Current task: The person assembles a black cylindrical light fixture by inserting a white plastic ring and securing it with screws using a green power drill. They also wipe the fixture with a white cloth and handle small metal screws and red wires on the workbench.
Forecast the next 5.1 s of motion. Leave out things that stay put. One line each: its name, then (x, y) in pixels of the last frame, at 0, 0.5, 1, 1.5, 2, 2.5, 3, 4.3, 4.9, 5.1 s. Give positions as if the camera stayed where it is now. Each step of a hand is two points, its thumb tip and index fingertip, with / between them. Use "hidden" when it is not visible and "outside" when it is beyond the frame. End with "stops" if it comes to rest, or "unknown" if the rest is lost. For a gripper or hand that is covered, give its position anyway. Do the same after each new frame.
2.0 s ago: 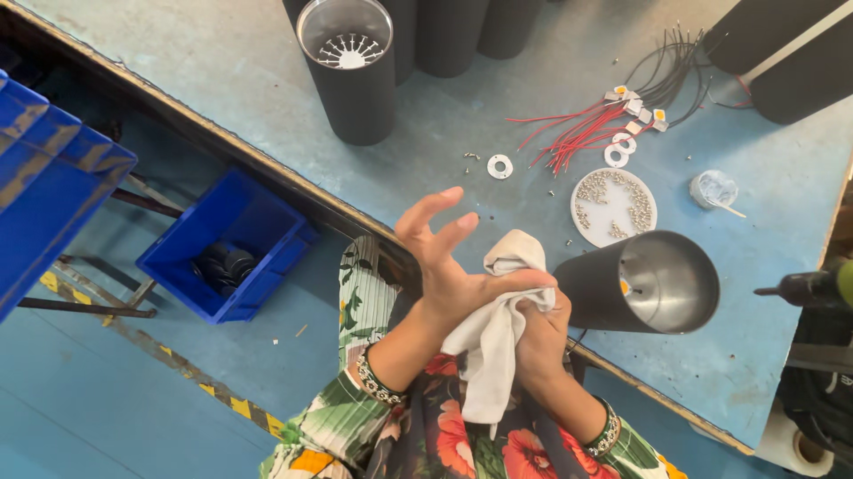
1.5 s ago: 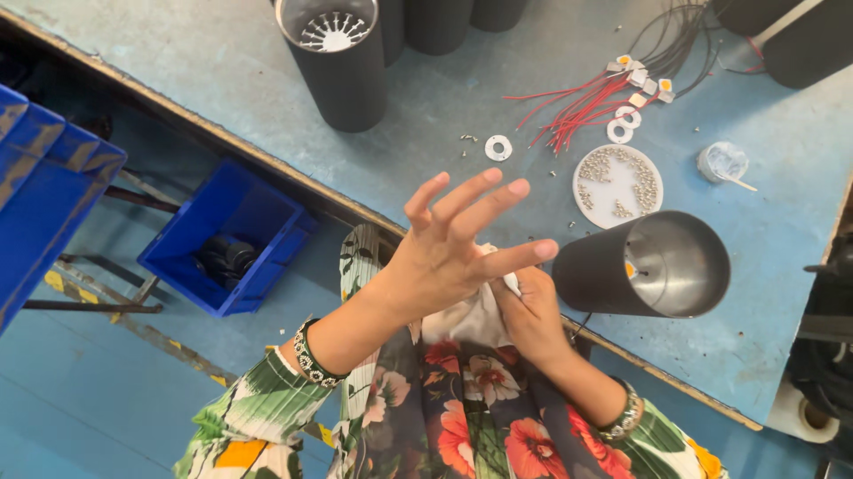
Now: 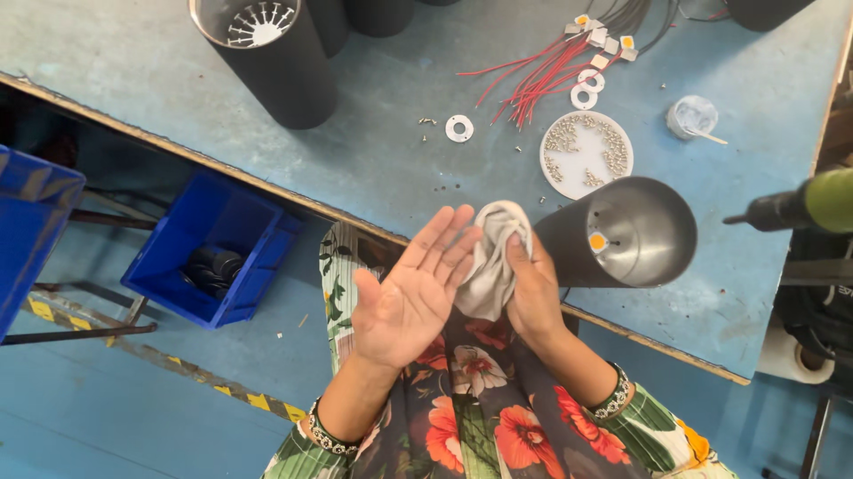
white cloth: (493, 259) (461, 259) (409, 220) (443, 211) (427, 157) stops
black cylindrical light fixture: (618, 234) (618, 234) (618, 234) (618, 234) (618, 234) (587, 262) (553, 259) (588, 312) (612, 280) (598, 269)
left hand: (377, 282)/(453, 211) (449, 296)/(459, 261) (438, 193)/(429, 166) (481, 165)/(502, 115) (546, 313)/(576, 249) (560, 295)/(570, 266) (520, 273)/(523, 271) (463, 273)/(481, 264) (520, 278)/(524, 271) (517, 277)/(519, 273)
right hand: (513, 236)/(493, 217) (495, 246)/(475, 218) (594, 412)/(584, 380) (640, 320)/(716, 259) (606, 323)/(683, 259) (537, 305)/(622, 224) (508, 299)/(611, 229) (557, 360)/(612, 258) (580, 330)/(568, 275) (568, 317)/(564, 270)

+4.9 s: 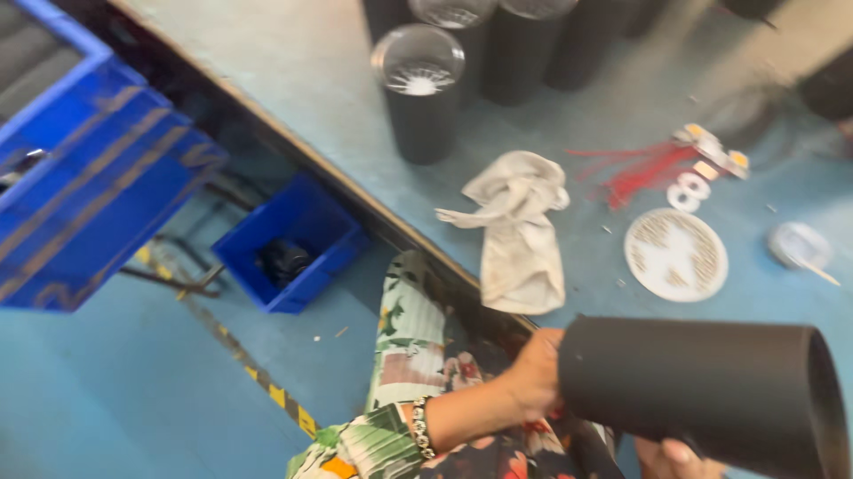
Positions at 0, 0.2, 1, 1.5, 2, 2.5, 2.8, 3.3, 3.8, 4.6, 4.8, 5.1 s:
black cylindrical light fixture: (700, 392) (684, 377) (679, 378) (628, 420) (638, 419) (658, 337) (648, 333) (650, 324) (653, 325) (658, 337) (677, 354) (680, 363)
left hand: (599, 362)/(605, 356) (597, 360)/(600, 357) (591, 363)/(600, 356) (565, 353)/(587, 352) (567, 357)/(589, 354) (575, 327)/(574, 317) (618, 332)/(623, 327) (610, 324)/(613, 322) (614, 327)/(616, 325) (637, 339)/(635, 338) (648, 358)/(652, 349) (644, 307)/(659, 284)
right hand: (654, 434)/(647, 376) (644, 416)/(644, 369) (663, 444)/(667, 397) (598, 424)/(627, 386) (632, 404)/(676, 368) (608, 355)/(721, 322) (601, 356)/(714, 319) (596, 349)/(712, 314) (599, 350)/(717, 318) (585, 358)/(713, 336) (604, 376)/(697, 346) (609, 383)/(664, 343)

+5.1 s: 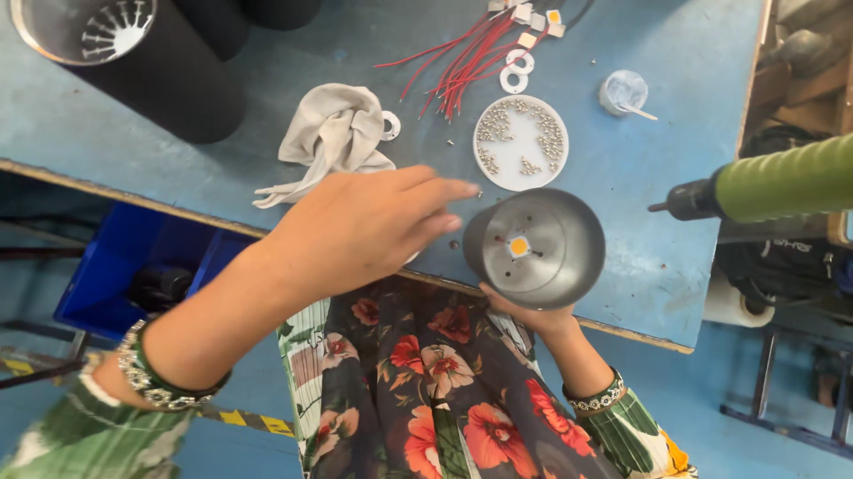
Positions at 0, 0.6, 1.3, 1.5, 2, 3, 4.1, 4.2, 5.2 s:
white cloth: (333, 144) (365, 181) (316, 174) (304, 171) (307, 148) stops
black cylindrical light fixture: (536, 249) (531, 261) (528, 234) (528, 238) (531, 232) (534, 227) (532, 237) (533, 239) (535, 249)
white plastic ring: (386, 125) (386, 125) (386, 125) (386, 125) (394, 123) (340, 187) hidden hidden hidden
left hand: (455, 232)/(465, 198) (379, 189)/(365, 192) (330, 114)/(332, 97) (319, 115)/(314, 86) (396, 141)/(401, 115) (343, 207)/(325, 195) (502, 248)/(510, 239) (502, 249)/(511, 240) (513, 275)/(522, 258)
right hand: (488, 290)/(523, 231) (481, 287)/(525, 232) (483, 278)/(533, 229) (482, 279)/(538, 230) (486, 276)/(536, 227) (488, 270)/(538, 221) (487, 285)/(548, 215) (486, 287)/(545, 216) (513, 299)/(589, 236)

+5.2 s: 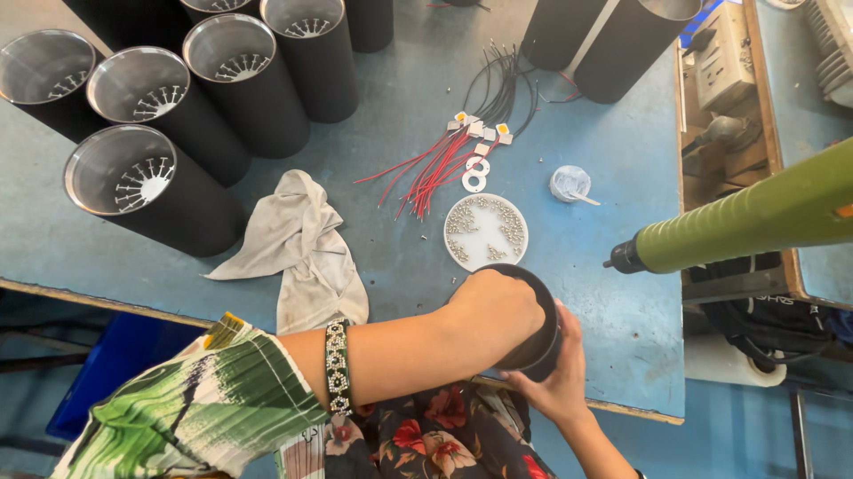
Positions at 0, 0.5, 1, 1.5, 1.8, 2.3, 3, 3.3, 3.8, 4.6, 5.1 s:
black cylindrical light fixture: (514, 322) (513, 317) (506, 324) (505, 329) (506, 332) (512, 338) (510, 343) (512, 341) (511, 343) (509, 347) (509, 351)
left hand: (494, 349)/(500, 332) (496, 333)/(500, 319) (468, 394)/(471, 335) (469, 392)/(466, 345) (467, 381)/(471, 348) (467, 353)/(464, 346) (472, 352)/(476, 342) (449, 357)/(456, 343) (458, 356)/(455, 344) (466, 355)/(469, 352) (459, 348)/(455, 343)
right hand: (502, 373)/(560, 306) (501, 364)/(557, 305) (504, 376)/(550, 316) (505, 377)/(547, 319) (508, 378)/(545, 322) stops

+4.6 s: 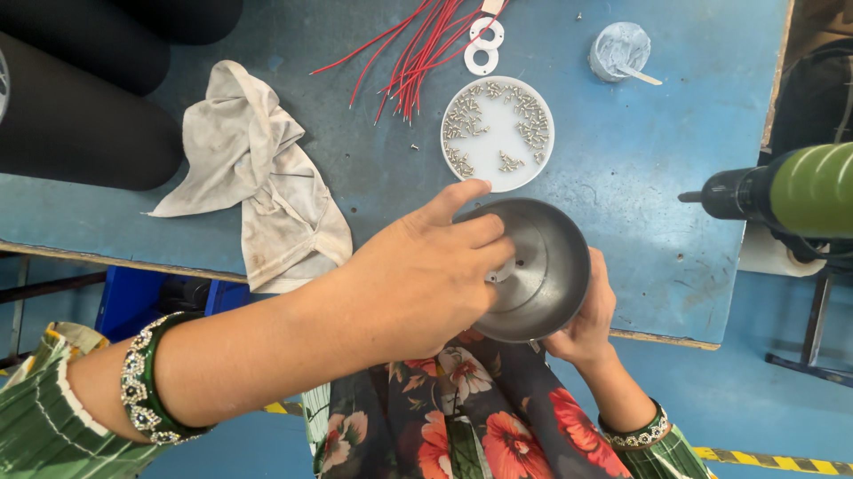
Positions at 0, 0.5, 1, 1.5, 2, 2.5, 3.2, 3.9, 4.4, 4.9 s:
left hand: (461, 301)/(465, 296) (451, 293)/(448, 283) (457, 298)/(461, 282) (463, 289)/(470, 279) (457, 315)/(460, 285) (460, 307)/(457, 291) (451, 320)/(454, 284) (456, 312)/(459, 296) (466, 314)/(471, 287) (463, 342)/(462, 288)
right hand: (527, 304)/(567, 243) (530, 303)/(566, 247) (546, 301)/(571, 246) (540, 299)/(567, 248) (537, 300)/(566, 245) (543, 299)/(568, 247) (536, 301)/(563, 247) (538, 299)/(562, 247) (540, 301)/(565, 249) (532, 347)/(541, 295)

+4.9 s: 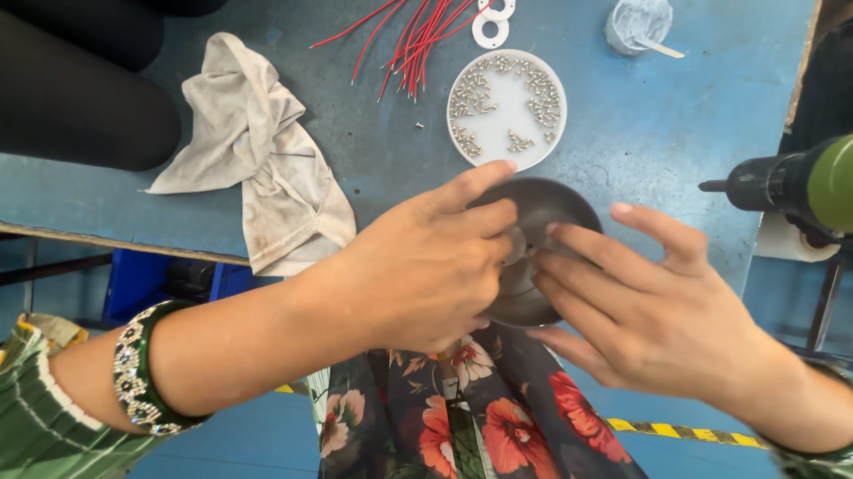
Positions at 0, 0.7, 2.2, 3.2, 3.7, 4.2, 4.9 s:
black cylindrical light fixture: (530, 251) (532, 262) (534, 269) stops
left hand: (471, 321)/(470, 266) (465, 303)/(462, 277) (459, 300)/(458, 291) (468, 293)/(471, 272) (464, 295)/(470, 272) (467, 298)/(468, 280) (466, 298)/(465, 285)
right hand: (541, 326)/(553, 273) (567, 335)/(548, 285) (567, 329)/(558, 298) (568, 338)/(561, 293) (569, 349)/(560, 293) (569, 344)/(564, 290) (561, 335)/(560, 294)

